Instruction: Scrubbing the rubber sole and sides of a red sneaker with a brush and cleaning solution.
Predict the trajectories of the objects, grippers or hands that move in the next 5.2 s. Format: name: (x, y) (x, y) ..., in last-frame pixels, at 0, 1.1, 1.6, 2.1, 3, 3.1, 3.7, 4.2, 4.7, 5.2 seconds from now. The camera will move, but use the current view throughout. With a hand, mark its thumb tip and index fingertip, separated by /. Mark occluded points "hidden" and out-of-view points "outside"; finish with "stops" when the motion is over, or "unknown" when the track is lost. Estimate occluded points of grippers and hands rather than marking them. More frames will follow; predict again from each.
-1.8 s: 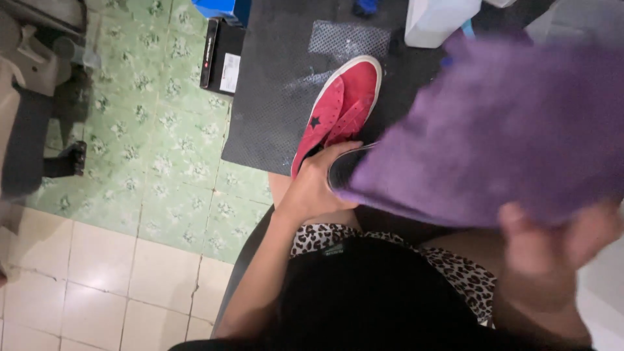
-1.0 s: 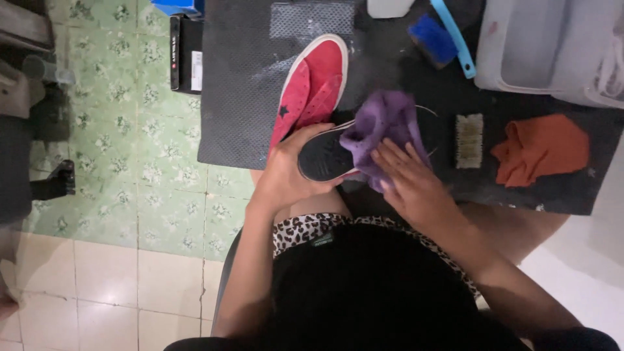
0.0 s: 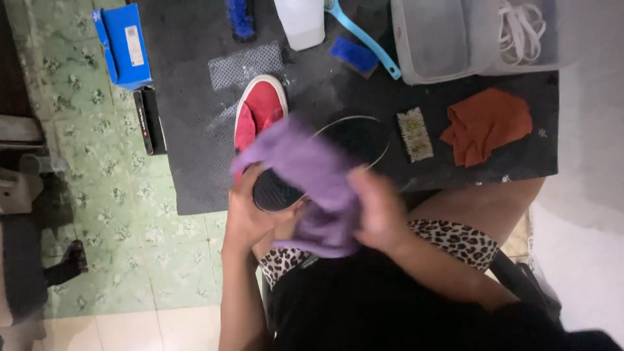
red sneaker with white rim and black sole: (324, 161) (324, 162) (315, 167) (335, 153) (324, 167) (328, 171) (341, 176) (330, 188) (312, 187) (322, 190)
purple cloth: (307, 183) (291, 162) (340, 137) (192, 139) (200, 69) stops
dark scrub brush with pale bristles: (414, 135) (414, 135) (414, 135) (414, 135) (414, 135) (414, 135) (447, 134) (481, 137) (441, 158) (426, 153)
left hand: (297, 208)/(273, 170) (287, 201)/(252, 174) (302, 197)/(246, 159) (299, 197)/(195, 168) (320, 219)/(269, 152) (322, 213)/(267, 153) (318, 218)/(282, 179) (278, 239)/(265, 193) (244, 235)/(256, 196) (304, 215)/(274, 192)
right hand: (376, 186)/(366, 191) (265, 211)/(249, 181) (333, 183)/(317, 161) (213, 138)/(187, 113) (259, 96)/(250, 81) (342, 116)/(337, 106) (446, 148)/(472, 119) (492, 145)/(511, 121) (455, 168)/(447, 133) (410, 183)/(435, 131)

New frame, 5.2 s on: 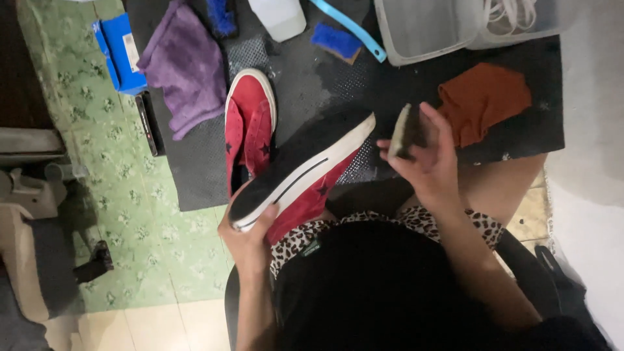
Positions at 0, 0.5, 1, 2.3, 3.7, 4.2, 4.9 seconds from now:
red sneaker with white rim and black sole: (302, 178) (308, 173) (304, 167) (315, 165) (321, 163) (318, 161) (334, 157)
dark scrub brush with pale bristles: (407, 134) (366, 128) (361, 128) (441, 138) (362, 137) (351, 150) (327, 193)
left hand: (284, 204)/(257, 183) (293, 190)/(266, 176) (283, 182)/(255, 171) (260, 179)/(271, 145) (313, 194)/(291, 142) (284, 171)/(263, 128) (329, 204)/(293, 153)
right hand: (391, 165)/(414, 110) (341, 149)/(359, 108) (344, 149)/(363, 107) (487, 133)/(432, 103) (347, 159)/(339, 128) (350, 171)/(342, 135) (334, 201)/(307, 189)

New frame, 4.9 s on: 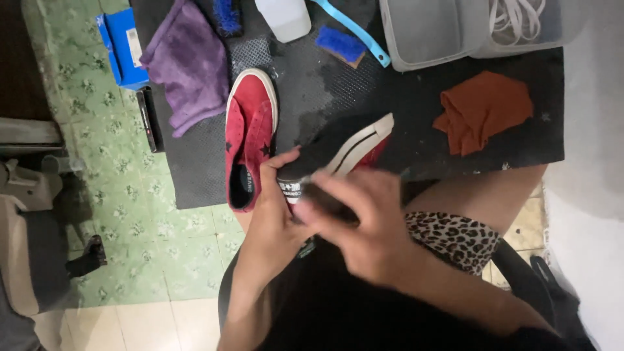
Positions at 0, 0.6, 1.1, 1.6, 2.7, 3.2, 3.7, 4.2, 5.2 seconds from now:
red sneaker with white rim and black sole: (336, 161) (325, 174) (309, 170) (289, 182) (295, 188) (326, 194) (309, 187) (314, 185) (373, 165)
dark scrub brush with pale bristles: (329, 197) (374, 148) (409, 158) (394, 139) (363, 143) (453, 135) (417, 135) (424, 121) (450, 152)
left hand: (330, 208)/(295, 156) (318, 207)/(288, 159) (295, 192)/(258, 150) (275, 194)/(245, 168) (283, 209)/(251, 178) (271, 222)/(273, 184) (276, 217)/(252, 180) (279, 215)/(261, 177) (368, 213)/(351, 132)
right hand: (336, 206)/(309, 192) (370, 163)/(350, 146) (423, 181)/(416, 105) (373, 156)/(399, 108) (342, 159)/(366, 121) (464, 158)/(463, 104) (375, 156)/(414, 107) (414, 131)/(426, 98) (375, 167)/(441, 107)

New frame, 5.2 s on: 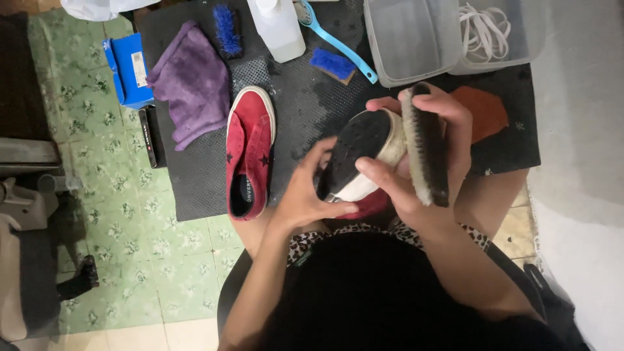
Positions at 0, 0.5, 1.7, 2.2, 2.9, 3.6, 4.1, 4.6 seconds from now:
red sneaker with white rim and black sole: (363, 164) (325, 175) (331, 168) (328, 161) (332, 155) (335, 169) (324, 169) (320, 177)
dark scrub brush with pale bristles: (426, 146) (447, 135) (385, 175) (349, 222) (341, 232) (371, 164) (365, 172) (363, 173)
left hand: (360, 210)/(344, 139) (350, 214)/(293, 137) (367, 211)/(346, 172) (340, 222)/(343, 173) (335, 200)/(342, 179) (343, 229)/(339, 181) (322, 223)/(320, 183) (313, 228)/(310, 191)
right hand: (365, 162)/(417, 108) (410, 153)/(433, 104) (387, 205)/(374, 144) (345, 237)/(341, 197) (320, 261)/(306, 220) (356, 185)/(348, 156) (346, 195)/(339, 165) (346, 194)/(339, 167)

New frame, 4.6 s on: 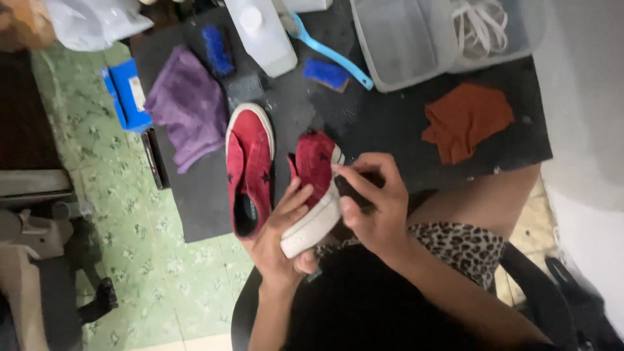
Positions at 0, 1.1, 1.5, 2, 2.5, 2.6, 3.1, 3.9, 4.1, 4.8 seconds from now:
red sneaker with white rim and black sole: (314, 195) (312, 193) (317, 184) (307, 185) (313, 196) (315, 193) (314, 194) (349, 185) (350, 179) (347, 189)
dark scrub brush with pale bristles: (358, 189) (354, 190) (329, 251) (332, 227) (351, 196) (349, 211) (341, 227) (391, 244) (380, 252) (387, 236)
left hand: (311, 251)/(306, 209) (308, 256)/(300, 215) (313, 253)/(307, 209) (309, 246)/(289, 212) (315, 253)/(295, 226) (314, 252)/(292, 226) (313, 256)/(292, 226) (376, 237)/(371, 197) (375, 215)/(373, 197) (377, 250)/(360, 211)
right hand: (341, 213)/(333, 183) (341, 214)/(328, 186) (338, 295)/(328, 230) (318, 224)/(322, 214) (343, 220)/(327, 189) (350, 206)/(332, 185) (342, 224)/(323, 194) (372, 279)/(369, 222) (375, 271)/(364, 218) (375, 253)/(363, 203)

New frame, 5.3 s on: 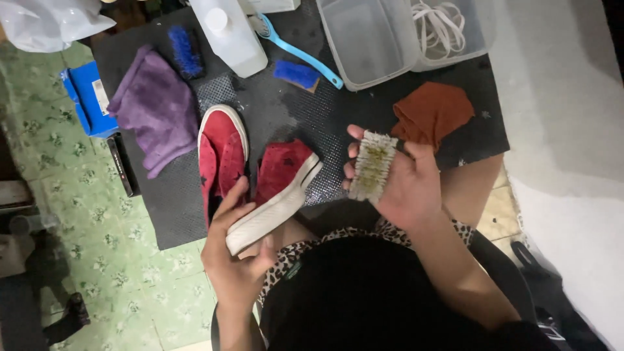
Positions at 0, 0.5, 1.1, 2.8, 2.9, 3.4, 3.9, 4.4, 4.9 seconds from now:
red sneaker with white rim and black sole: (279, 193) (284, 196) (283, 201) (288, 204) (288, 204) (292, 199) (296, 199) (299, 205) (298, 200)
dark scrub brush with pale bristles: (372, 167) (402, 65) (369, 21) (382, 10) (377, 22) (377, 21) (429, 9) (420, 28) (400, 66)
left hand: (277, 233)/(255, 207) (300, 232)/(268, 205) (301, 242)/(276, 212) (307, 241)/(281, 213) (307, 244)/(281, 215) (310, 242)/(288, 213) (312, 240)/(290, 211) (316, 240)/(297, 212) (315, 241)/(296, 213)
right hand: (408, 143)/(351, 133) (391, 80)/(421, 39) (361, 28)/(367, 2) (376, 42)/outside (373, 42)/outside (373, 42)/outside (404, 27)/outside (397, 39)/(428, 7) (404, 72)/(420, 49)

